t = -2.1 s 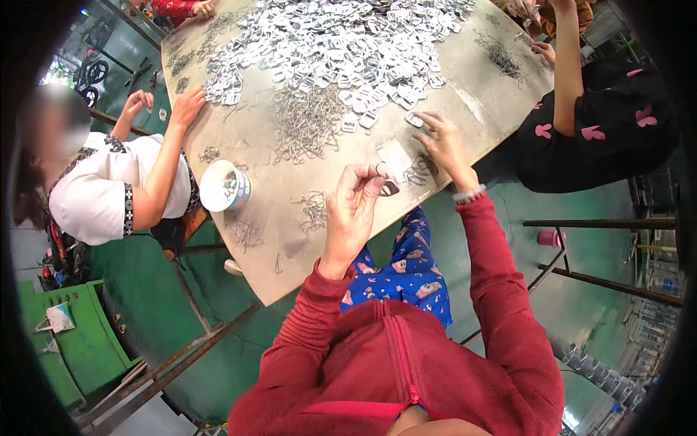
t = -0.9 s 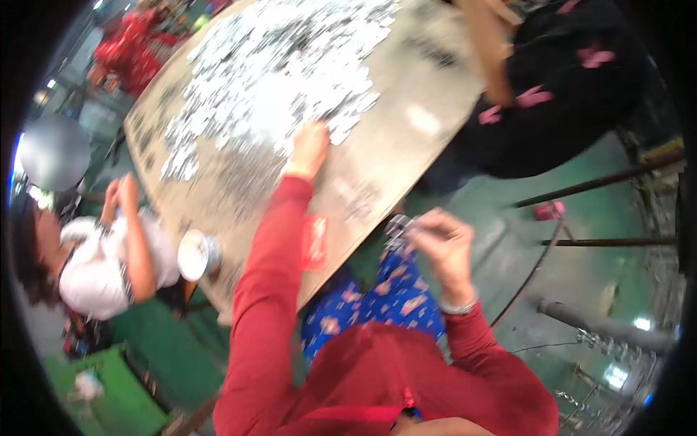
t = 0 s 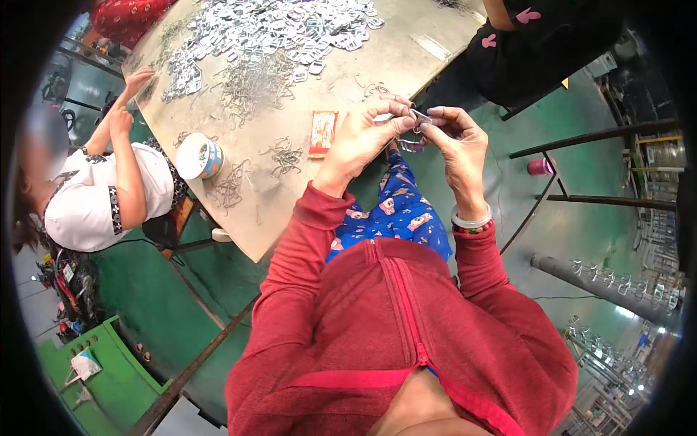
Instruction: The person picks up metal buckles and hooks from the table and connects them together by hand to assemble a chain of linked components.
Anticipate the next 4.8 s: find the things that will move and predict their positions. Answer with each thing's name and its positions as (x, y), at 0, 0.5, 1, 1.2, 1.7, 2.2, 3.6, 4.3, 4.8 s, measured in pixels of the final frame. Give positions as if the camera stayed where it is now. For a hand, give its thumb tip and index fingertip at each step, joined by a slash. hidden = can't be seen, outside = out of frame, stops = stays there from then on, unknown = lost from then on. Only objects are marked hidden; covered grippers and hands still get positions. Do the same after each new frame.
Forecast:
chain of linked metal buckles: (413, 140) (405, 132) (379, 109) (381, 100) (402, 92) (415, 102) (412, 139) (424, 109) (425, 130)
silver metal buckle: hidden hidden (352, 39) (365, 39) (402, 72) (424, 94) (421, 119) (436, 108) (431, 113)
left hand: (411, 120)/(413, 119) (401, 115)/(403, 112) (373, 110)/(374, 108) (374, 95)/(375, 93) (398, 97)/(398, 92) (308, 30)/(291, 30) (232, 180)/(227, 174) (286, 29)/(281, 28) (294, 46)/(288, 47)
right hand: (425, 124)/(428, 114) (414, 127)/(415, 119) (358, 42)/(349, 31) (373, 38)/(368, 31) (418, 78)/(415, 67) (434, 98)/(437, 89) (435, 125)/(437, 114) (445, 114)/(448, 104) (446, 120)/(444, 111)

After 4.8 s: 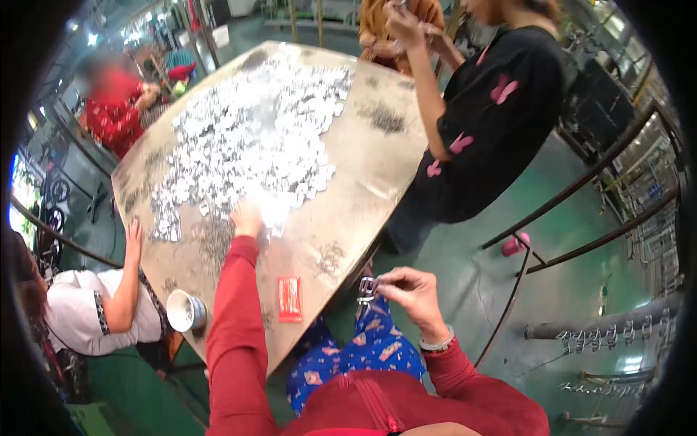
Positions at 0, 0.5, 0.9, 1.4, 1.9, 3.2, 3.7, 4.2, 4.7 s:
chain of linked metal buckles: (364, 302) (363, 320) (351, 310) (346, 303) (331, 301) (323, 314) (331, 313) (334, 326) (339, 301)
silver metal buckle: (368, 286) (366, 301) (360, 302) hidden hidden hidden hidden hidden hidden
left hand: (256, 205)/(251, 205) (226, 225)/(226, 218) (344, 318)/(342, 311) (341, 312)/(338, 307) (325, 301)/(327, 295) (282, 283)/(277, 280) (245, 253)/(242, 249) (330, 316)/(329, 310) (334, 301)/(334, 297)
right hand: (382, 288)/(379, 281) (380, 302)/(378, 294) (363, 309)/(363, 299) (353, 305)/(352, 296) (326, 219)/(329, 230) (345, 297)/(342, 288) (348, 294)/(346, 288) (349, 305)/(350, 299) (357, 275)/(356, 276)

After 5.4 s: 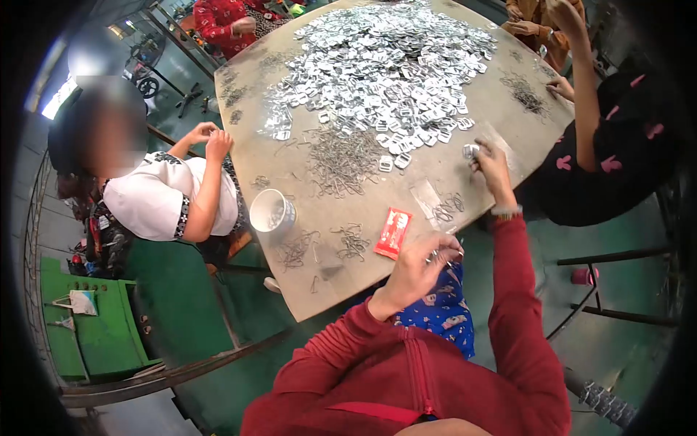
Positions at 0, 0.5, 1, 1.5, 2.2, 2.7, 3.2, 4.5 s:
chain of linked metal buckles: (446, 259) (460, 263) (439, 254) (449, 282) (454, 284) (457, 270) (443, 262) (429, 265)
silver metal buckle: (470, 152) (465, 241) (462, 249) (465, 259) (462, 264) hidden hidden hidden
left hand: (452, 250)/(454, 247) (461, 257)/(460, 251) (369, 181)/(371, 176) (340, 161)/(339, 158) (442, 258)/(445, 253) (457, 261)/(458, 257) (439, 258)/(439, 254) (338, 188)/(330, 187)
right hand: (476, 149)/(469, 146) (475, 250)/(477, 235) (471, 254)/(471, 246) (478, 260)/(481, 251) (473, 272)/(474, 264) (477, 254)/(477, 250) (426, 143)/(419, 134) (462, 260)/(463, 249)

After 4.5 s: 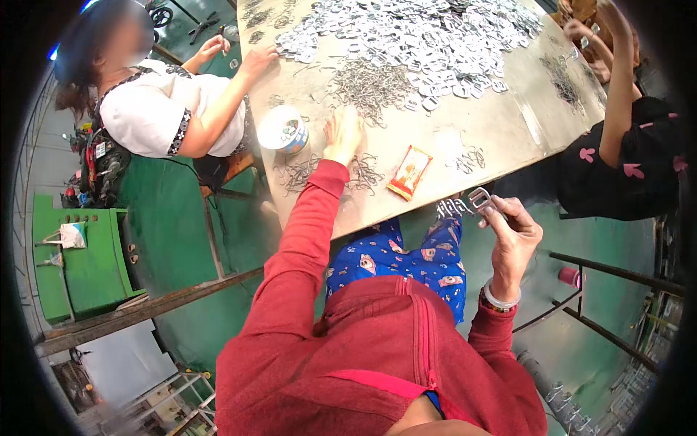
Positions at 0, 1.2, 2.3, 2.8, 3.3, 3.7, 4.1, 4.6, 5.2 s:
chain of linked metal buckles: (453, 207) (468, 216) (474, 211) (463, 211) (447, 238) (448, 233) (465, 224) (468, 231) (465, 215)
silver metal buckle: hidden hidden (486, 194) (482, 206) (480, 219) (480, 215) (480, 212) hidden hidden
left hand: (359, 115)/(350, 114) (461, 209)/(465, 206) (468, 211)/(469, 205) (424, 106)/(428, 103) (384, 168)/(384, 160) (362, 127)/(359, 118) (356, 88)/(354, 85) (481, 223)/(482, 215) (465, 206)/(469, 201)
right hand: (488, 210)/(491, 199) (477, 214)/(479, 211) (494, 203)/(502, 197) (491, 215)/(499, 209) (489, 229)/(497, 224) (490, 226)/(495, 221) (490, 218)/(494, 214) (489, 220)/(492, 212) (478, 110)/(473, 105)

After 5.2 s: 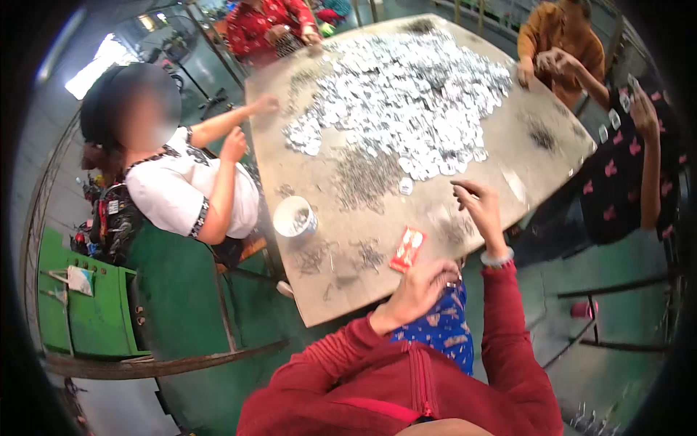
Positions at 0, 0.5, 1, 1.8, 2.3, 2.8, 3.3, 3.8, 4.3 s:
chain of linked metal buckles: (452, 283) (441, 289) (446, 293) (437, 281) (447, 300) (451, 296) (447, 284) (436, 293) (436, 284)
silver metal buckle: hidden (460, 185) (458, 268) (448, 265) (457, 276) hidden hidden hidden hidden
silver metal buckle: hidden hidden hidden hidden hidden hidden hidden (449, 206) (450, 262)
left hand: (451, 276)/(454, 271) (443, 280)/(447, 273) (452, 288)/(450, 281) (372, 217)/(374, 215) (395, 224)/(396, 220) (455, 287)/(456, 281) (446, 282)/(446, 274) (440, 285)/(443, 281) (443, 285)/(441, 278)
right hand: (458, 189)/(454, 184) (460, 188)/(462, 176) (469, 276)/(472, 264) (460, 269)/(462, 260) (467, 281)/(471, 268) (463, 289)/(467, 283) (435, 176)/(433, 169) (449, 203)/(446, 190) (462, 271)/(465, 257)

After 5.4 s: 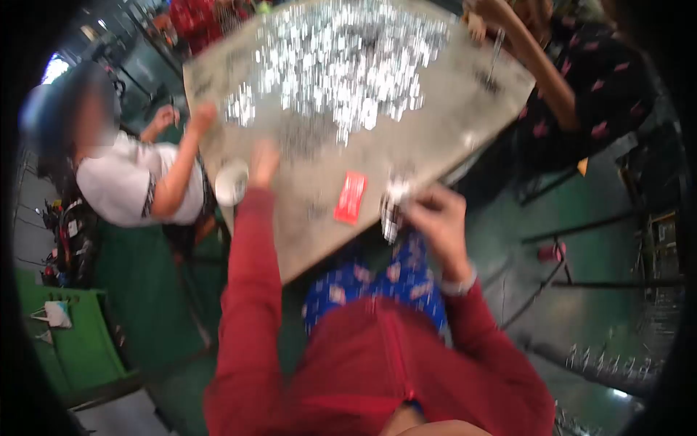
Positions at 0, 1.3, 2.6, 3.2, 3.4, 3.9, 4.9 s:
chain of linked metal buckles: (390, 218) (396, 195) (383, 204) (377, 212) (382, 213) (411, 213) (607, 417)
silver metal buckle: hidden hidden (390, 182) (399, 189) (395, 183) (430, 179) hidden
left hand: (273, 147)/(271, 146) (393, 192)/(393, 188) (380, 205)/(376, 199) (294, 169)/(293, 164) (297, 162)/(297, 157) (421, 182)/(423, 175) (497, 242)/(500, 242)
right hand: (405, 206)/(405, 201) (404, 137)/(398, 136) (401, 188)/(402, 178) (409, 193)/(410, 186) (406, 189)/(405, 178) (429, 187)/(430, 176) unknown

